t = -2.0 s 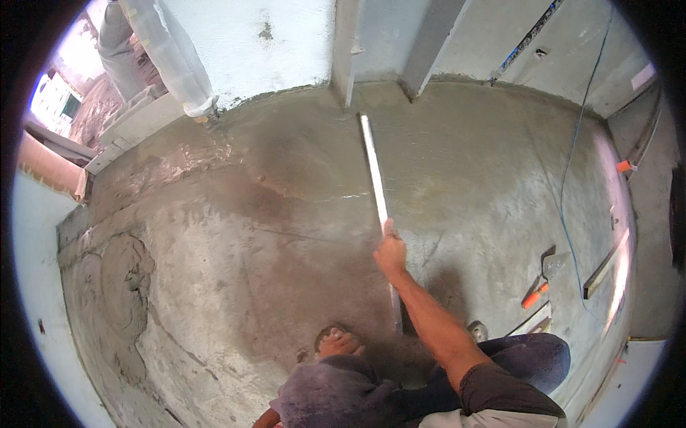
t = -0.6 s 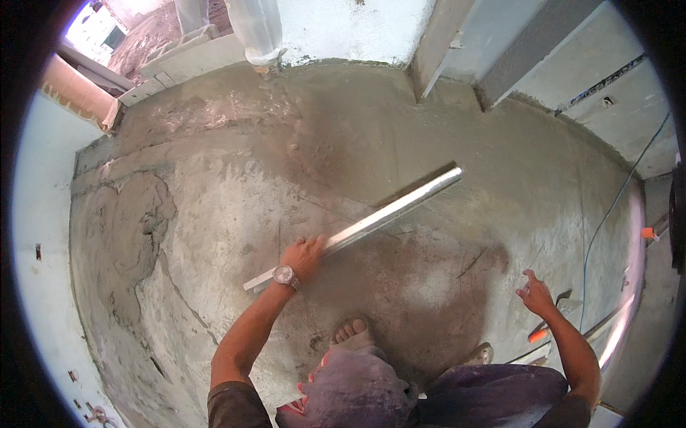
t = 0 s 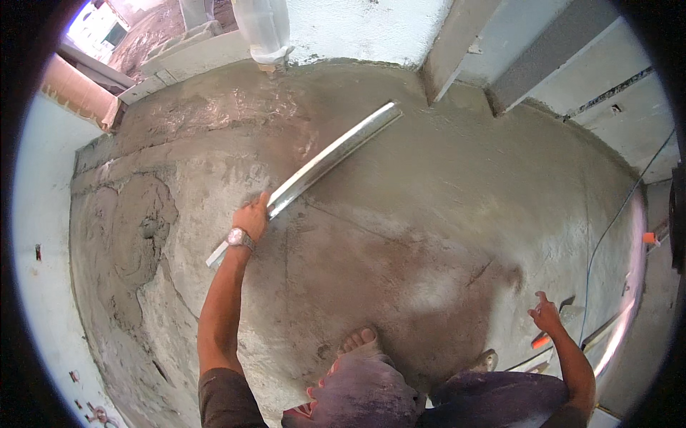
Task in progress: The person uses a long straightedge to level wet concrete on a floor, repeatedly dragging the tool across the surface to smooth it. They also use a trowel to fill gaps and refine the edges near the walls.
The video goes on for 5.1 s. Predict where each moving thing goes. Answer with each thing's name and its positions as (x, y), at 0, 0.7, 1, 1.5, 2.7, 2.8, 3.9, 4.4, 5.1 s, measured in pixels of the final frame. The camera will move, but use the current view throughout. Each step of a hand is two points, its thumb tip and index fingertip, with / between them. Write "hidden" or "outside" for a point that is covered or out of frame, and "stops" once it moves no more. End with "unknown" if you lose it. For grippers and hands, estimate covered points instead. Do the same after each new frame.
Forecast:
long aluminium straightedge: (295, 186) (220, 179) (324, 177) (327, 177) (176, 263) (185, 272) (210, 257) (207, 259) (205, 267)
orange-handled trowel: (557, 319) (557, 319) (557, 319) (557, 319) (550, 274) (552, 267) (152, 170) (144, 212) (102, 202)
left hand: (267, 207)/(265, 194) (198, 215)/(195, 201) (290, 221)/(289, 210) (311, 200)/(307, 187) (184, 310)/(169, 303) (185, 317)/(170, 308) (211, 282)/(207, 274) stops
right hand: (531, 314)/(539, 294) (531, 317)/(539, 299) (533, 312)/(540, 293) (536, 313)/(545, 294) (538, 287)/(539, 287) (536, 282)/(538, 282) (169, 183)/(174, 169) (155, 217)/(160, 213) (121, 204)/(128, 200)

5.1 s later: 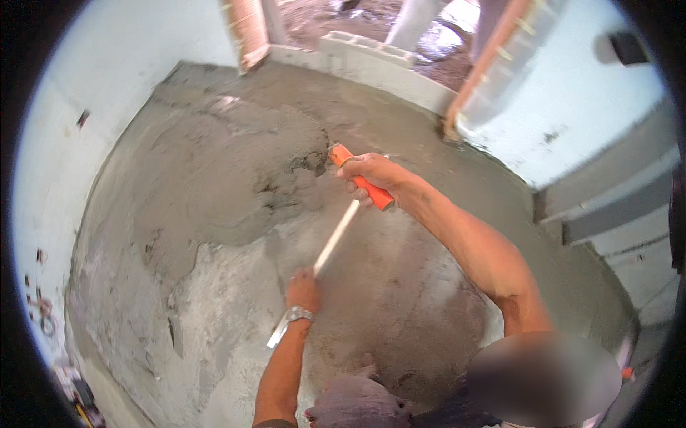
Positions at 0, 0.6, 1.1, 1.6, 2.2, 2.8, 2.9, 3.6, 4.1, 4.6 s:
long aluminium straightedge: (319, 265) (322, 266) (334, 260) (334, 261) (328, 261) (307, 231) (302, 233) (324, 266) (369, 288) (374, 289)
orange-handled trowel: (337, 158) (347, 156) (337, 154) (300, 185) (352, 157) (539, 276) (547, 281) (558, 248) stops
left hand: (313, 282)/(311, 272) (312, 280)/(312, 271) (320, 282)/(319, 270) (320, 281)/(319, 272) (315, 282)/(313, 273) (278, 276)/(273, 263) (282, 280)/(276, 266) (297, 347)/(293, 341) (317, 350)/(322, 338) (322, 352)/(329, 343)
right hand: (343, 175)/(349, 175) (349, 174)/(356, 172) (341, 170)/(350, 169) (303, 197)/(307, 199) (356, 174)/(358, 176) (535, 289)/(536, 290) (546, 293)/(546, 295) (544, 267)/(551, 265) (546, 264)/(553, 262) (541, 261)/(548, 259)

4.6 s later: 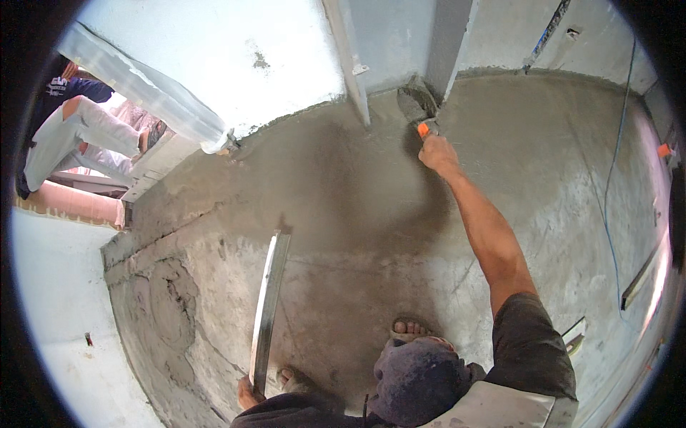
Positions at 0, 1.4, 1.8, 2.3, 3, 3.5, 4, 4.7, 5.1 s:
long aluminium straightedge: (265, 319) (268, 313) (269, 313) (268, 312) (249, 299) (276, 227) (388, 210) (477, 233) (539, 182)
orange-handled trowel: (424, 122) (432, 129) (424, 129) (412, 137) (435, 135) (508, 262) (537, 340) (509, 361) (509, 361)
left hand: (254, 386)/(250, 379) (255, 379)/(247, 370) (254, 384)/(248, 371) (254, 381)/(250, 370) (228, 357)/(227, 351) (221, 303)/(217, 293) (297, 279)/(295, 266) (429, 274)/(433, 247) (359, 286)/(363, 264)
right hand: (420, 153)/(431, 141) (432, 164)/(439, 151) (422, 159)/(425, 153) (419, 176)/(424, 156) (432, 181)/(441, 166) (495, 282)/(496, 285) (522, 348)/(534, 349) (456, 232)/(460, 229) (538, 193)/(541, 188)

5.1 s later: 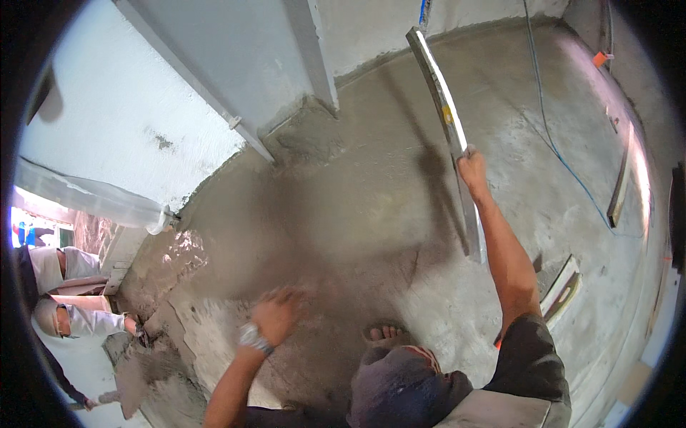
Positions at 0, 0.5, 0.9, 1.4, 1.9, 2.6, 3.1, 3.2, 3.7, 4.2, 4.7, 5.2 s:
long aluminium straightedge: (459, 148) (445, 116) (451, 115) (452, 113) (454, 115) (447, 120) (442, 128) (437, 129) (428, 134) (419, 138) (415, 140) (427, 152)
left hand: (304, 316)/(301, 295) (222, 408)/(214, 403) (222, 407)/(218, 407) (223, 400)/(223, 397) (221, 392)/(224, 390) (219, 390)/(222, 391) (220, 389)/(222, 390) (221, 388)/(223, 389) (220, 386)/(222, 387) stops
right hand: (461, 159)/(463, 152) (454, 132)/(462, 129) (456, 124)/(464, 121) (455, 122)/(460, 113) (455, 121)/(458, 110) (448, 128)/(452, 115) (442, 135)/(445, 123) (439, 137)/(441, 123) (430, 141)/(432, 130) (421, 145)/(421, 132) (418, 148)/(417, 134) (434, 163)/(432, 148)

